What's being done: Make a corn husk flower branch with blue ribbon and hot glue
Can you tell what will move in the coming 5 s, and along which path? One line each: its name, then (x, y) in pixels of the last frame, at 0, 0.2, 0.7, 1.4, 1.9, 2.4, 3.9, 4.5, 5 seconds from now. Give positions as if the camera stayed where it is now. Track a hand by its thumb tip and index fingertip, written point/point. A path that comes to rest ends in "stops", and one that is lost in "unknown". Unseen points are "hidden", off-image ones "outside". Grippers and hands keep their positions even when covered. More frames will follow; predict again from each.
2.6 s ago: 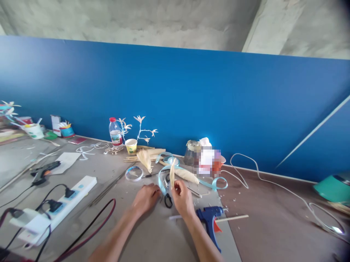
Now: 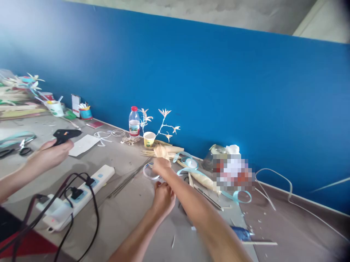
thin corn husk strip: hidden hidden (186, 190) (195, 198) (193, 199) (195, 200) (195, 199) (202, 212) (196, 204)
right hand: (154, 167)/(155, 166) (166, 167)/(164, 168) (195, 197)/(192, 201) (199, 204)/(199, 194) (198, 210)/(193, 197) (201, 202)/(196, 208) (203, 200)/(197, 208) (211, 199)/(207, 210) (199, 205)/(196, 205)

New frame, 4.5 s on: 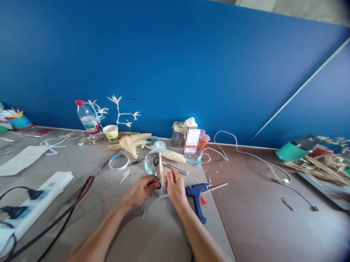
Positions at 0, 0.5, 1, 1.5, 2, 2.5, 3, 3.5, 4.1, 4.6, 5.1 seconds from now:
thin corn husk strip: (161, 183) (156, 179) (153, 181) (155, 182) (154, 183) (156, 182) (157, 175) (156, 176) (156, 178) (158, 178) (155, 178)
left hand: (159, 184)/(157, 189) (159, 183)/(157, 190) (157, 191)/(156, 196) (158, 190)/(155, 196) (156, 185)/(153, 192) (157, 186)/(153, 192) (154, 176)/(155, 178) (156, 176)/(156, 178) (157, 180)/(155, 187) stops
right hand: (167, 170)/(166, 180) (158, 178)/(157, 180) (155, 185)/(151, 182) (156, 181)/(155, 184) (156, 185)/(155, 182) (157, 183)/(158, 185) (164, 174)/(163, 176) (160, 176)/(159, 178) (158, 178)/(157, 180) (162, 173)/(161, 177) (156, 179)/(157, 180)

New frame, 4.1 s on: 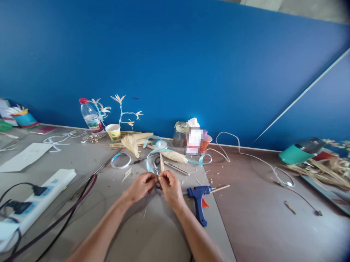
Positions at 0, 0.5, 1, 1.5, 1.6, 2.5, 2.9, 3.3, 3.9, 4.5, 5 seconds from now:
right hand: (160, 177)/(159, 180) (164, 172)/(163, 176) (158, 178)/(159, 179) (158, 177)/(159, 180) (158, 178)/(159, 180) (158, 178)/(159, 180) (160, 174)/(161, 179) (156, 178)/(160, 186) (157, 180)/(157, 186) (161, 180)/(157, 183) (161, 178)/(157, 182)

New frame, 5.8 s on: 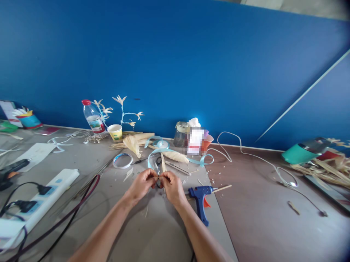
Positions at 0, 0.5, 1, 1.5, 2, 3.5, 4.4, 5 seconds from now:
left hand: (158, 178)/(157, 180) (157, 176)/(156, 178) (158, 177)/(157, 179) (159, 178)/(158, 180) (160, 177)/(159, 176) (135, 161)/(134, 162) (142, 167)/(147, 167) (160, 191)/(165, 190)
right hand: (161, 178)/(159, 180) (165, 172)/(164, 181) (161, 178)/(158, 179) (162, 174)/(163, 183) (161, 174)/(163, 183) (169, 170)/(167, 178) (167, 162)/(166, 165) (129, 174)/(123, 175)

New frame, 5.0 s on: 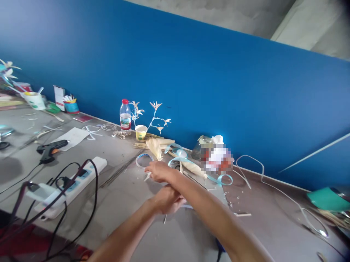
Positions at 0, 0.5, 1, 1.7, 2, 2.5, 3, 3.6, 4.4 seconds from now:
large wide corn husk: (155, 148) (155, 148) (155, 148) (155, 148) (155, 148) (154, 145) (171, 146) (183, 162) (184, 169)
small corn husk scrap: (148, 176) (163, 162) (188, 179) (149, 200) stops
left hand: (182, 199)/(187, 199) (175, 181)/(179, 186) (184, 182)/(179, 185) (170, 173)/(173, 171) (168, 172)/(169, 166) (158, 169)/(163, 168) (165, 165)/(164, 164) (181, 179)/(181, 177) (180, 178)/(176, 182)
right hand: (152, 174)/(147, 173) (164, 161)/(164, 163) (183, 181)/(183, 179) (192, 181)/(188, 183) (194, 172)/(192, 178) (157, 155)/(161, 152) (176, 151)/(175, 152) (189, 179)/(188, 182) (193, 183)/(191, 186)

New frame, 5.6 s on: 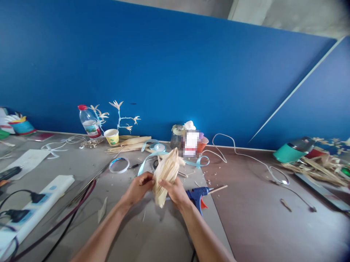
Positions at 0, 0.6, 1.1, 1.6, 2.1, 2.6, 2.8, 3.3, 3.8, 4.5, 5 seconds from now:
large wide corn husk: (166, 175) (171, 171) (169, 174) (167, 175) (167, 175) (168, 175) (170, 175) (177, 171) (157, 164) (133, 154) (133, 154)
thin corn husk strip: hidden hidden hidden hidden hidden (156, 181) (136, 167) (135, 162) (137, 168) (148, 174) (150, 175)
left hand: (155, 181)/(154, 183) (157, 184)/(156, 185) (157, 187)/(154, 187) (158, 190)/(154, 191) (158, 190)/(155, 192) (152, 189)/(148, 192) (132, 170)/(128, 176) (138, 169)/(138, 165) (130, 166)/(131, 165) (148, 175)/(148, 175) (147, 174)/(147, 173)
right hand: (159, 180)/(158, 176) (165, 178)/(162, 176) (163, 177)/(162, 175) (162, 177)/(161, 178) (161, 177)/(161, 177) (163, 175)/(162, 176) (169, 171)/(169, 170) (172, 167)/(174, 167) unknown

